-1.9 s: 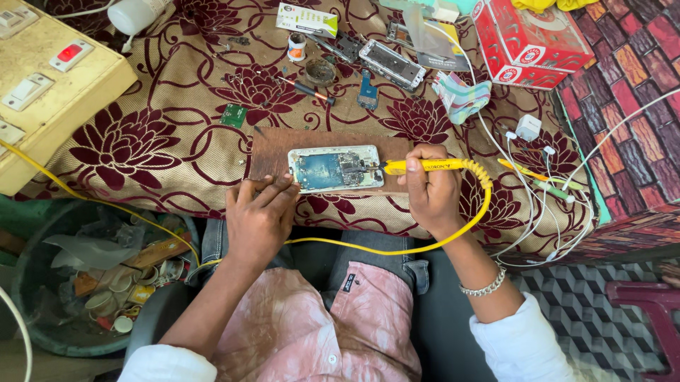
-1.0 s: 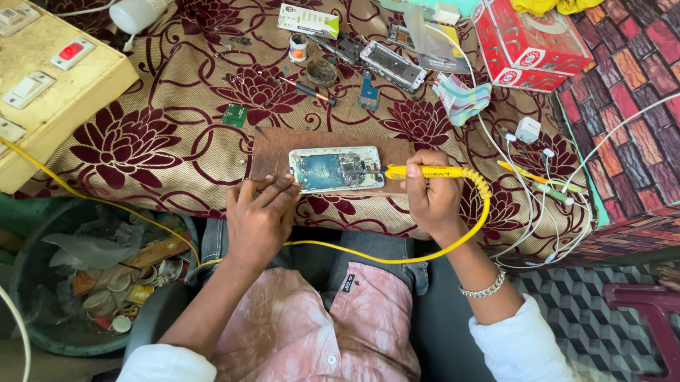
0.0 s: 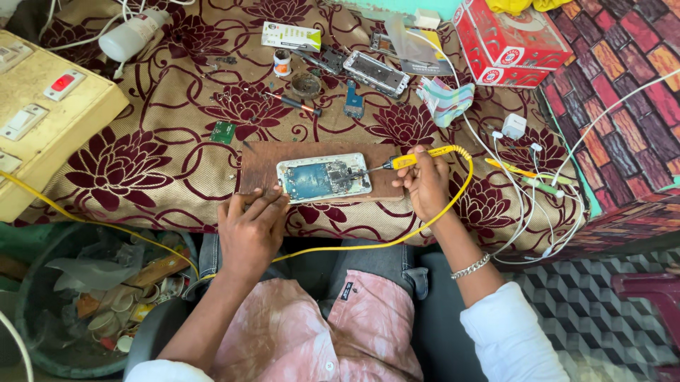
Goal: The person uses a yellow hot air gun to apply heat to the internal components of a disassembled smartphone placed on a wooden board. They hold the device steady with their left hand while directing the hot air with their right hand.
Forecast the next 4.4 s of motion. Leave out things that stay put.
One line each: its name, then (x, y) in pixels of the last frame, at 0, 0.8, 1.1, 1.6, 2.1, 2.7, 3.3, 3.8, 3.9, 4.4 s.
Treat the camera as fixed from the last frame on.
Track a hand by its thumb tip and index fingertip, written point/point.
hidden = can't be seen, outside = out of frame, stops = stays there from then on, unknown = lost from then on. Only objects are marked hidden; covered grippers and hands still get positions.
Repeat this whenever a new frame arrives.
yellow soldering iron: (419, 157) (417, 157) (417, 156) (418, 157) (417, 158) (419, 157) (420, 156) (424, 154) (422, 152) (439, 145)
right hand: (420, 147)/(409, 156) (418, 147)/(407, 157) (421, 146)/(407, 156) (425, 146)/(408, 155) (419, 148)/(405, 161) (413, 153)/(407, 155) (416, 161)/(410, 146) (430, 155)/(416, 145) (425, 156)/(414, 141) (427, 143)/(429, 121)

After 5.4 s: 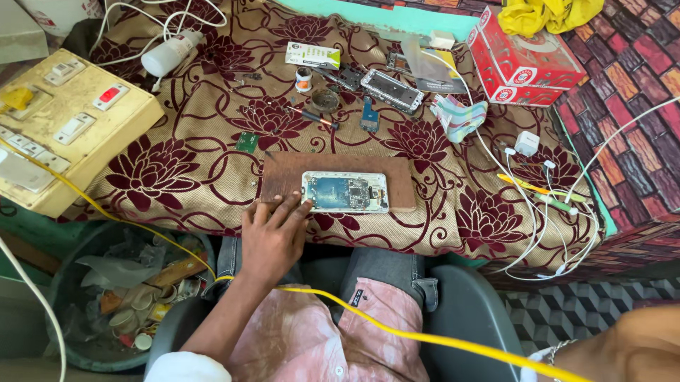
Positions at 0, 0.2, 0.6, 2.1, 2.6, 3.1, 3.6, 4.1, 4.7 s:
yellow soldering iron: hidden hidden hidden outside outside (658, 255) (624, 303) (654, 290) (663, 254)
right hand: (678, 300)/outside (679, 300)/outside outside outside/(656, 232) outside/(677, 234) outside/(678, 206) (622, 247)/(652, 214) (668, 239)/(679, 213) outside

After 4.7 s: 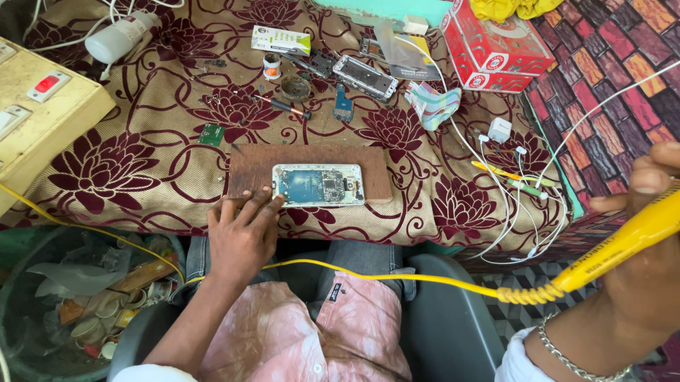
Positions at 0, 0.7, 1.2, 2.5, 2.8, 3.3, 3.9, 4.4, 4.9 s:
yellow soldering iron: (627, 241) (629, 224) (599, 201) (521, 198) (498, 189) (510, 162) (511, 163) (519, 159) (512, 161)
right hand: (645, 187)/(646, 175) (637, 191)/outside (644, 196)/(663, 151) (528, 175)/(534, 134) (526, 169)/(521, 141) (522, 153)/(637, 90) (523, 152)/(655, 92) (530, 155)/(643, 106) (522, 154)/(617, 108)

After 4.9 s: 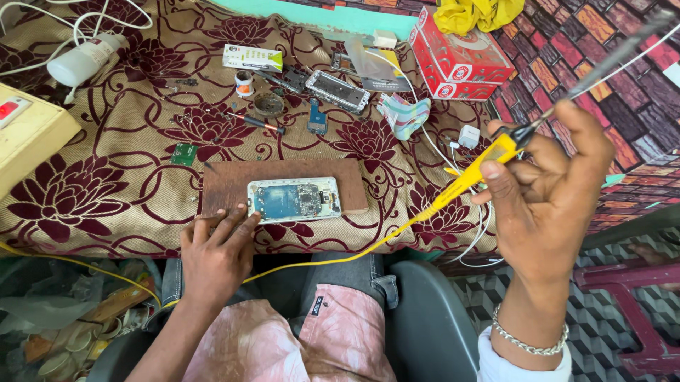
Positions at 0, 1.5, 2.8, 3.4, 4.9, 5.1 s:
yellow soldering iron: (480, 168) (477, 170) (535, 203) (464, 192) (393, 169) (393, 171)
left hand: (247, 236)/(256, 212) (247, 236)/(256, 214) (253, 235)/(262, 212) (254, 234)/(263, 210) (263, 228)/(263, 212) (263, 227)/(263, 212)
right hand: (489, 161)/(568, 118) (485, 163)/(584, 103) (519, 172)/(549, 149) (445, 178)/(456, 148) (386, 165)/(377, 169) (382, 165)/(378, 170)

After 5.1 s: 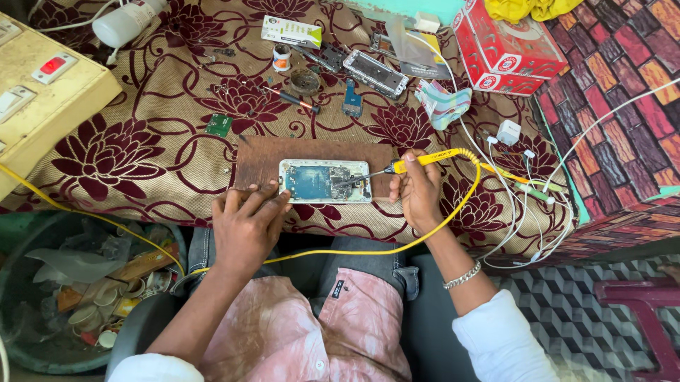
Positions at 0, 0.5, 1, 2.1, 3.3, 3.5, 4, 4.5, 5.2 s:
yellow soldering iron: (422, 161) (421, 161) (421, 166) (417, 165) (420, 167) (418, 170) (418, 165) (417, 165) (412, 177)
left hand: (286, 208)/(286, 192) (285, 208)/(286, 192) (285, 206)/(286, 192) (287, 207)/(287, 194) (287, 208)/(289, 193) (286, 208)/(289, 194) (285, 208)/(288, 194) (283, 210)/(286, 193) (300, 207)/(278, 200)
right hand: (412, 155)/(406, 159) (409, 157)/(404, 162) (402, 164)/(399, 167) (412, 157)/(397, 166) (405, 159)/(399, 168) (398, 164)/(400, 172) (399, 160)/(399, 171) (400, 159)/(400, 168) (387, 174)/(390, 177)

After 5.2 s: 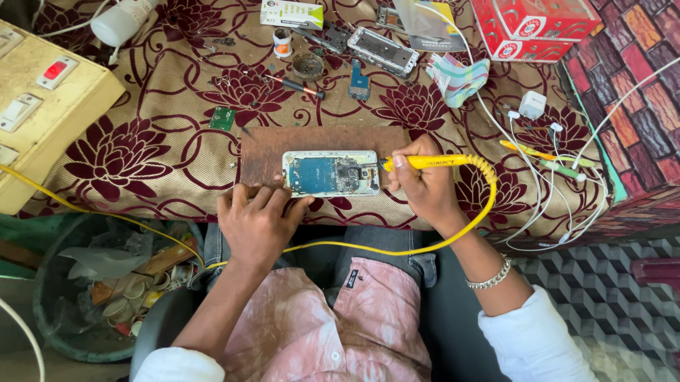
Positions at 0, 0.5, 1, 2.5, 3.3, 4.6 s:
yellow soldering iron: (423, 161) (407, 187) (380, 222) (388, 208) (391, 204) (402, 198)
right hand: (396, 160)/(400, 162) (379, 181)/(388, 176) (357, 215)/(370, 205) (362, 195)/(374, 189) (364, 193)/(374, 184) (374, 190)/(386, 183)

